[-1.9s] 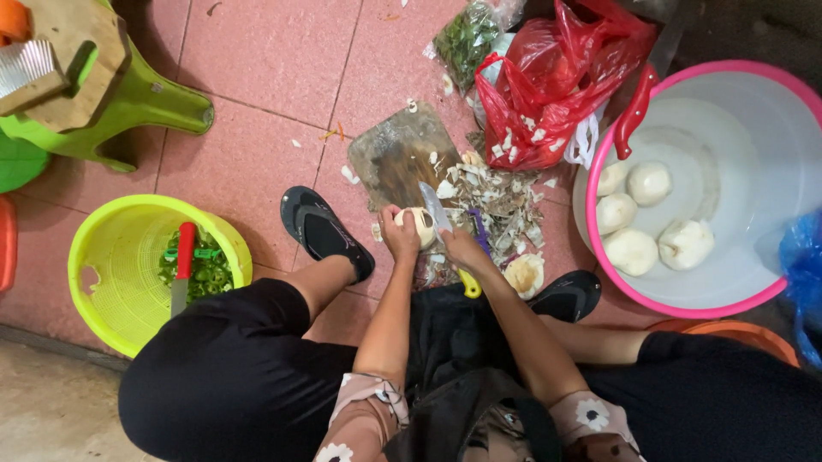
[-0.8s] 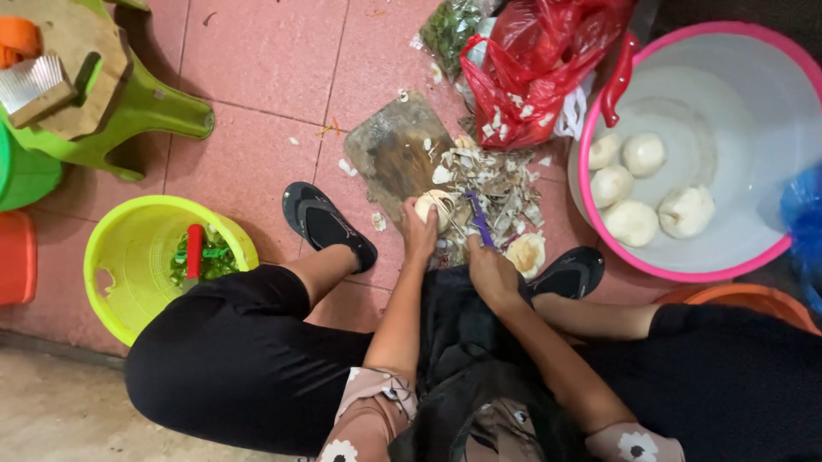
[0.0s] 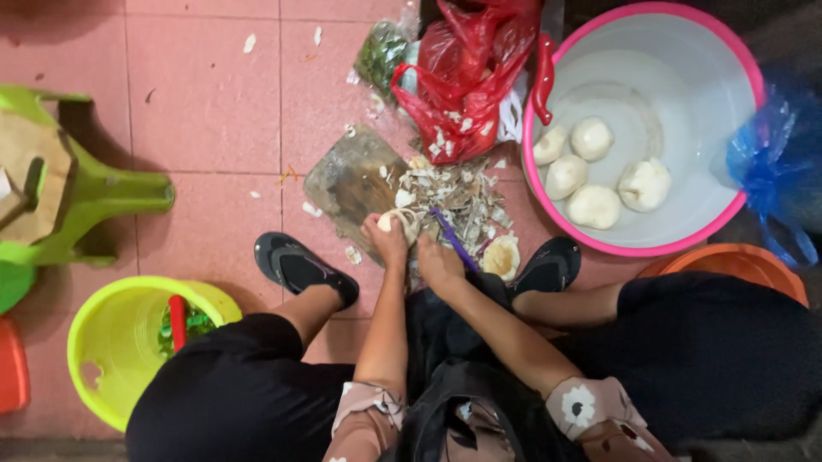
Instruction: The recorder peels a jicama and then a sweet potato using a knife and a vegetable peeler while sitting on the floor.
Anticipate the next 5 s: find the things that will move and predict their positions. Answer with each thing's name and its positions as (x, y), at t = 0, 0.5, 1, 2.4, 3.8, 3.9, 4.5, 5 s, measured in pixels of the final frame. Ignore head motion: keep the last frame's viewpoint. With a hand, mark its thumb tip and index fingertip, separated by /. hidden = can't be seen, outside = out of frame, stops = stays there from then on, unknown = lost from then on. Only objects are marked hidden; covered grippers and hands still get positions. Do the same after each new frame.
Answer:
yellow-handled knife: (417, 235) (415, 225) (429, 242) (437, 260) (441, 247) (443, 258) (443, 254) (437, 252)
left hand: (398, 218)/(382, 218) (403, 220)/(385, 219) (397, 219)/(381, 216) (399, 221)/(382, 221) (413, 246)/(380, 206) (408, 250)/(383, 207) stops
right hand: (425, 246)/(428, 245) (422, 240)/(428, 240) (436, 259)/(444, 260) (447, 270)/(446, 277) (464, 259)/(465, 260) (458, 266)/(463, 267) (451, 262)/(461, 266) (442, 264)/(451, 270)

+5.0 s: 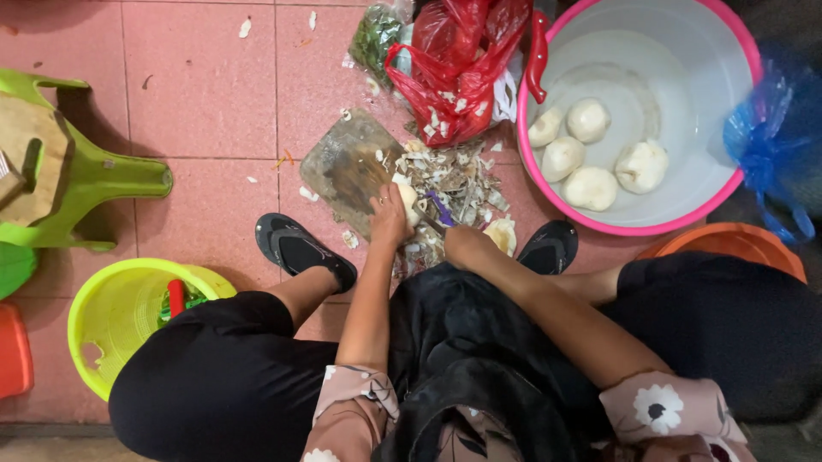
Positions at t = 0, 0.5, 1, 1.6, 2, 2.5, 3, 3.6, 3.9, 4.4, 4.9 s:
peeled white jicama: (406, 201) (406, 197) (406, 203) (407, 199) (406, 197) (405, 198) (394, 209) (393, 173) (387, 177) stops
yellow-handled knife: (443, 232) (447, 237) (456, 247) (458, 252) (455, 250) (453, 253) (429, 227) (398, 227) (401, 204) (402, 187) (442, 163)
left hand: (409, 231)/(394, 185) (408, 229)/(395, 181) (403, 234)/(399, 184) (408, 231)/(400, 179) (407, 230)/(400, 179) (418, 225)/(391, 187) (404, 231)/(386, 194) (415, 227)/(384, 167) (424, 211)/(368, 170) (421, 213)/(366, 162) (368, 210)/(364, 165)
right hand: (448, 244)/(457, 250) (455, 250)/(457, 252) (460, 256)/(469, 260) (458, 251)/(458, 255) (460, 256)/(462, 256) (446, 248)/(450, 252) (424, 229)/(414, 199) (431, 235)/(418, 190) (427, 216)/(415, 181) (422, 201)/(410, 180) (463, 173)/(447, 159)

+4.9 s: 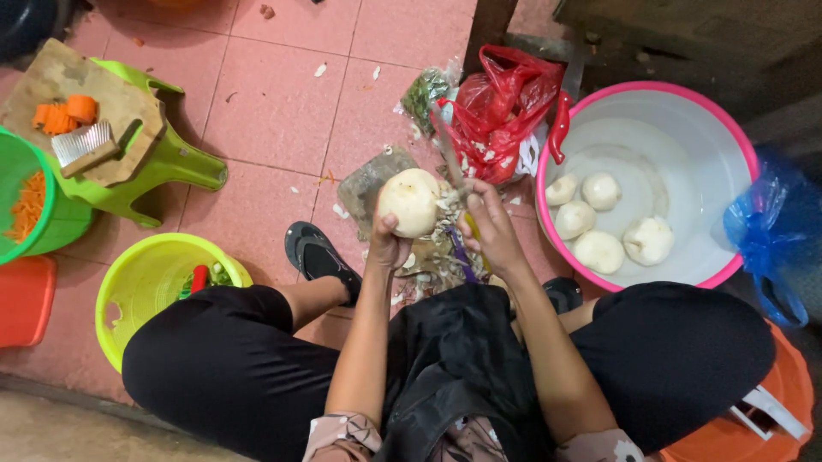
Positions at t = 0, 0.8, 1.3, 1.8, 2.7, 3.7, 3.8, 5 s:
peeled white jicama: (410, 201) (408, 204) (444, 174) (570, 223) (592, 148) stops
yellow-handled knife: (456, 177) (427, 179) (466, 239) (496, 238) (548, 235) stops
red plastic bag: (498, 112) (498, 112) (498, 112) (498, 112) (508, 94) (418, 169) (413, 171) (394, 150)
left hand: (392, 214)/(394, 182) (412, 217)/(397, 178) (420, 161)/(432, 161) (570, 269)/(582, 226) (465, 93)/(472, 81) (362, 201)/(373, 199) (356, 208)/(367, 210) (444, 185)/(448, 177)
right hand: (473, 195)/(462, 184) (440, 208)/(433, 192) (452, 248)/(465, 248) (527, 240)/(547, 228) (533, 256)/(551, 243) (413, 188)/(413, 183) (442, 190)/(442, 173) (497, 195)/(499, 205)

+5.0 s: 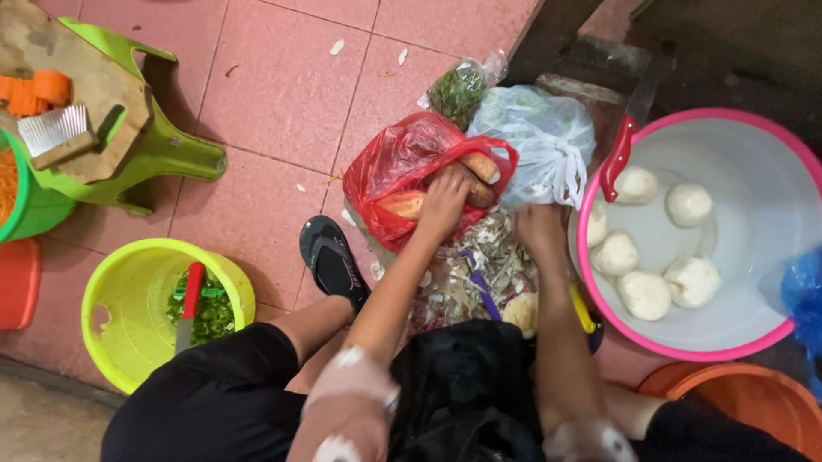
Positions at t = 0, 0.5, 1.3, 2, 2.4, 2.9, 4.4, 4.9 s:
purple vegetable peeler: (483, 289) (477, 267) (553, 306) (495, 329) (487, 304) (469, 300) (496, 323) (503, 303)
sweet potato: (473, 189) (472, 180) (453, 255) (427, 260) (422, 265) (414, 265) (432, 253) (457, 271)
left hand: (464, 191)/(469, 182) (452, 166)/(460, 154) (446, 237)/(454, 245) (429, 239)/(444, 244) (422, 243)/(429, 249) (404, 244)/(416, 248) (425, 245)/(426, 252) (446, 259)/(459, 270)
right hand: (521, 208)/(521, 217) (486, 291)/(493, 283) (537, 310)/(520, 300) (484, 306)/(495, 290) (477, 289)/(488, 281) (468, 287)/(476, 278) (479, 301)/(486, 286) (485, 283)/(490, 273)

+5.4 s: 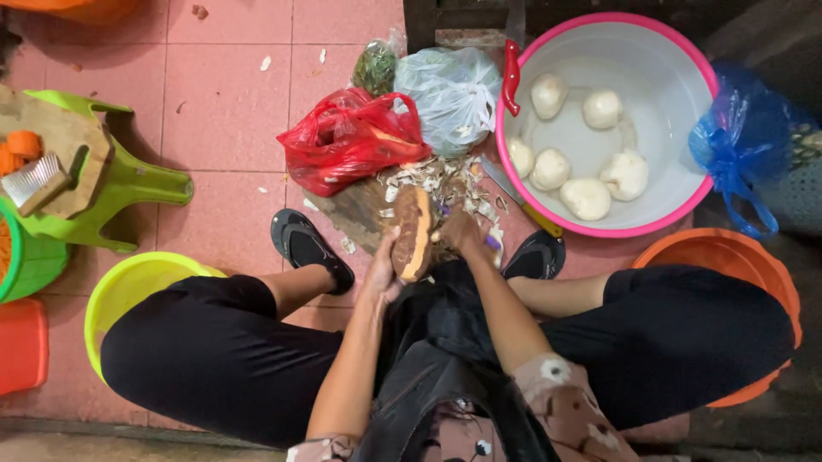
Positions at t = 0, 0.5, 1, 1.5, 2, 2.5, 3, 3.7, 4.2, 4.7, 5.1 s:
purple vegetable peeler: (470, 228) (436, 245) (432, 233) (447, 200) (426, 242) (437, 218) (423, 237) (422, 201) (453, 200) (427, 223) (429, 221)
sweet potato: (412, 232) (386, 211) (395, 217) (419, 234) (389, 213) (409, 219) (394, 213) (402, 218) (396, 209) (392, 211) (392, 214)
left hand: (397, 223)/(415, 235) (382, 205)/(396, 213) (385, 215)/(393, 220) (403, 227)/(418, 234) (377, 219)/(397, 213) (390, 219)/(412, 223) (376, 211)/(402, 219) (381, 216)/(404, 221) (372, 203)/(402, 207) (373, 207)/(401, 211) (371, 211)/(397, 216)
right hand: (452, 225)/(460, 217) (430, 248)/(437, 235) (425, 240)/(432, 229) (437, 201)/(442, 191) (417, 246)/(423, 233) (433, 227)/(440, 220) (417, 247)/(423, 234) (420, 212)/(426, 202) (453, 215)/(459, 220) (417, 235)/(423, 219) (419, 230)/(424, 213)

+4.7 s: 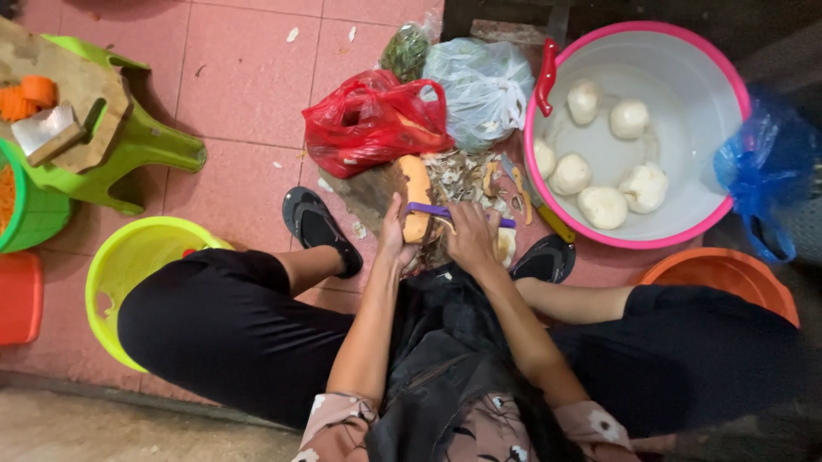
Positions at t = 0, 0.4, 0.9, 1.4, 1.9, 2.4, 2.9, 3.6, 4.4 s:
purple vegetable peeler: (450, 214) (451, 212) (457, 211) (449, 217) (441, 212) (469, 169) (443, 227) (470, 190) (493, 178)
sweet potato: (414, 199) (412, 202) (420, 208) (402, 194) (400, 197) (429, 211) (405, 198) (416, 204) (436, 207)
left hand: (395, 192)/(422, 199) (392, 196)/(417, 204) (399, 196)/(426, 211) (382, 189)/(408, 191) (378, 193)/(408, 193) (409, 202)/(434, 205) (384, 194)/(411, 195) (396, 199)/(422, 200) (419, 203)/(437, 206)
right hand: (438, 225)/(446, 210) (440, 220)/(447, 204) (441, 213)/(438, 206) (447, 225)/(452, 208) (432, 217)/(442, 211) (465, 169)/(470, 171) (429, 234)/(436, 219) (462, 196)/(471, 197) (478, 182)/(490, 178)

